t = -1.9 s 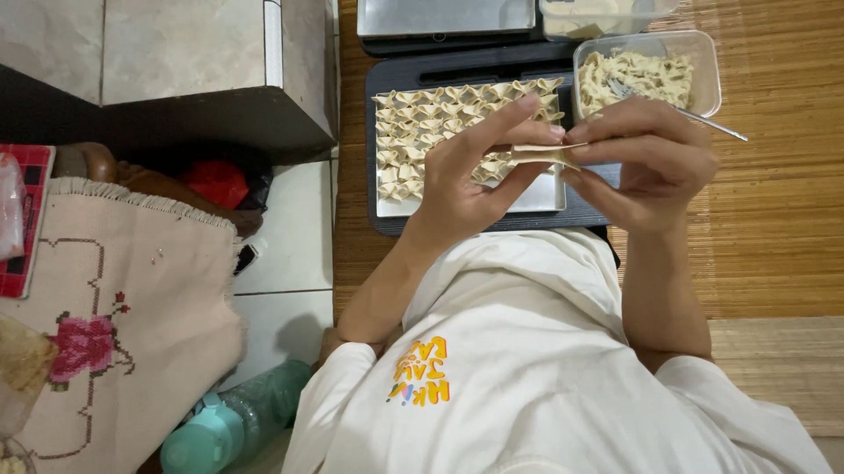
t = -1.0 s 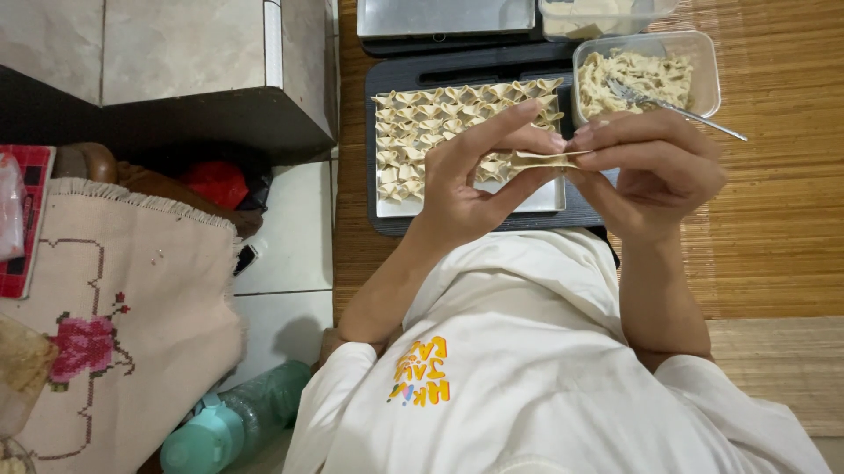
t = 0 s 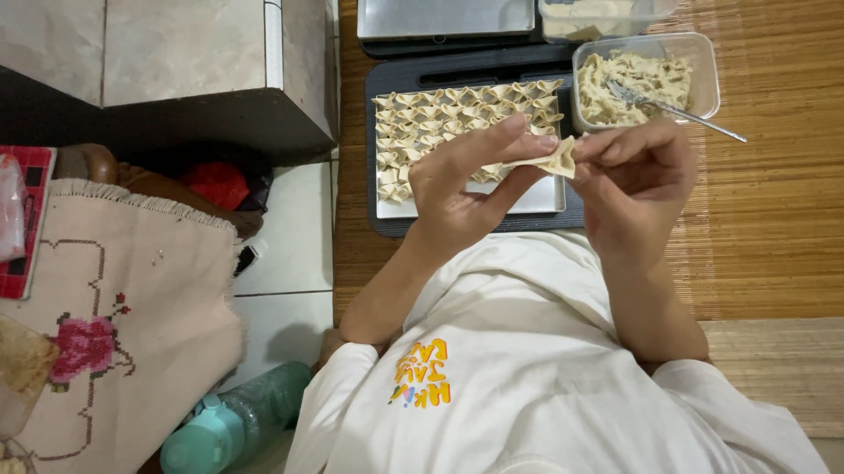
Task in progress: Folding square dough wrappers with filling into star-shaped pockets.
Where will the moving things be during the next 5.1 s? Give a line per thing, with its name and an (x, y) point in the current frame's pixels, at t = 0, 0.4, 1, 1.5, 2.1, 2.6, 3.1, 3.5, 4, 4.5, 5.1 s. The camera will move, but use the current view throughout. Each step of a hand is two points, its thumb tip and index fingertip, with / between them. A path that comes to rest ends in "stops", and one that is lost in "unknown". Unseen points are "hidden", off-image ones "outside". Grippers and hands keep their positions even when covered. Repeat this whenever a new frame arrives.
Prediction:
pale yellow dough wrapper with filling: (554, 161) (551, 161) (577, 127) (565, 131) (554, 132) (544, 143) (545, 150) (541, 139) (542, 133) (546, 131) (559, 136)
left hand: (549, 173)/(523, 123) (549, 175)/(516, 122) (562, 187)/(538, 117) (559, 173)/(554, 147) (543, 160)/(538, 150) (509, 123)/(529, 89) (524, 153)/(542, 134) (516, 142)/(532, 122) (515, 136)/(530, 119) (522, 139)/(532, 115) (545, 159)/(544, 133)
right hand: (579, 171)/(623, 159) (570, 194)/(616, 172) (583, 141)/(635, 113) (576, 130)/(597, 123) (561, 145)/(573, 136) (567, 143)/(583, 130) (570, 140)/(595, 129) (568, 145)/(582, 123) (585, 126)/(607, 89) (568, 159)/(610, 115) (567, 154)/(619, 118)

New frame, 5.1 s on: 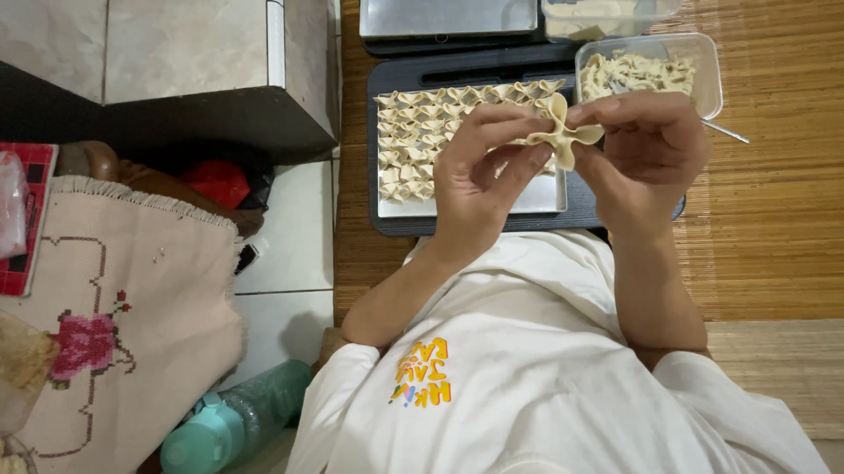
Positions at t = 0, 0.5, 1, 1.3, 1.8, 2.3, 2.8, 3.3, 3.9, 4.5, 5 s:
pale yellow dough wrapper with filling: (561, 134) (570, 150) (563, 134) (565, 144) (571, 154) (573, 138) (566, 159) (551, 140) (560, 143) (548, 132) (571, 139)
left hand: (547, 157)/(545, 131) (559, 166)/(553, 147) (554, 166)/(541, 140) (553, 171)/(513, 131) (550, 175)/(519, 147) (550, 178)/(515, 147) (559, 174)/(519, 126) (544, 160)/(504, 135) (550, 161)/(506, 115) (535, 149)/(497, 125) (553, 162)/(512, 116)
right hand: (568, 152)/(621, 116) (573, 155)/(628, 123) (558, 158)/(584, 135) (570, 159)/(591, 134) (576, 161)/(589, 133) (567, 152)/(591, 137) (570, 168)/(586, 142) (551, 183)/(583, 142) (564, 151)/(581, 128) (542, 178)/(584, 137) (575, 146)/(594, 129)

